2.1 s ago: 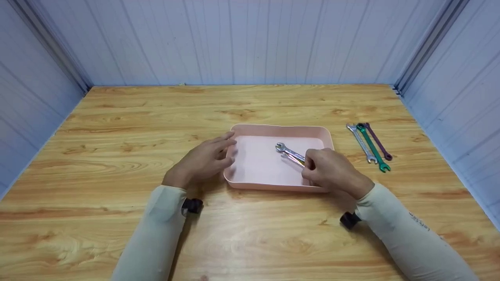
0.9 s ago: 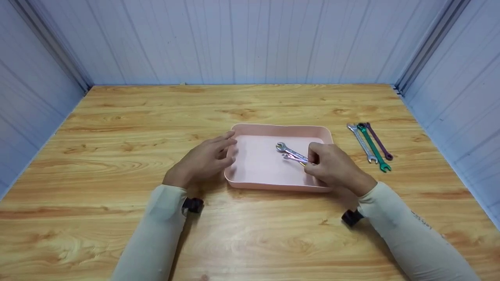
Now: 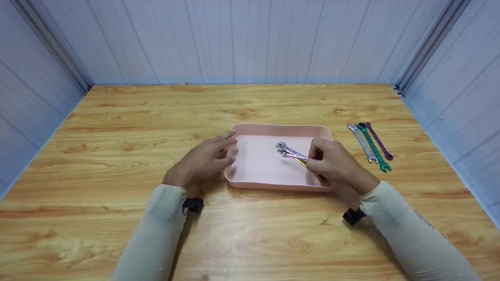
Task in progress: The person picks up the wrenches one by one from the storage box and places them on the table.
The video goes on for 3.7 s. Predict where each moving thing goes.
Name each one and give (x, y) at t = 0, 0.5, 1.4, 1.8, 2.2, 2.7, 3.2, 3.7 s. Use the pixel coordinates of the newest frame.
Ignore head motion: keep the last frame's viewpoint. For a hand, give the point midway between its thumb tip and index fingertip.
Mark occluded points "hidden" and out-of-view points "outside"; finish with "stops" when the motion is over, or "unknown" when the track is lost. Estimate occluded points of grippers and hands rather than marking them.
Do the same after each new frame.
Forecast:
small silver combination wrench: (304, 158) (309, 156) (310, 147) (315, 141) (321, 139) (323, 136) (327, 131) (336, 129)
right hand: (306, 160) (307, 154) (314, 147) (321, 141) (323, 136) (319, 129) (323, 126) (332, 124)

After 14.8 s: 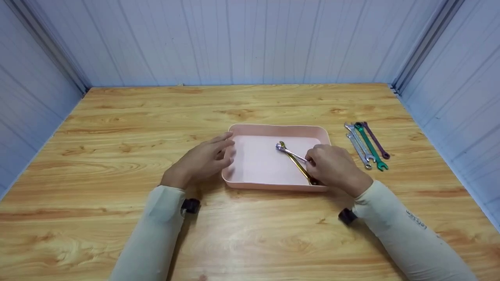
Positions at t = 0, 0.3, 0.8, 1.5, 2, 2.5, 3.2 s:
silver open-end wrench: (301, 158) (301, 160) (300, 160) (301, 158) (302, 157) (304, 154) (309, 147)
right hand: (306, 163) (307, 164) (305, 165) (307, 163) (308, 162) (311, 159) (317, 153)

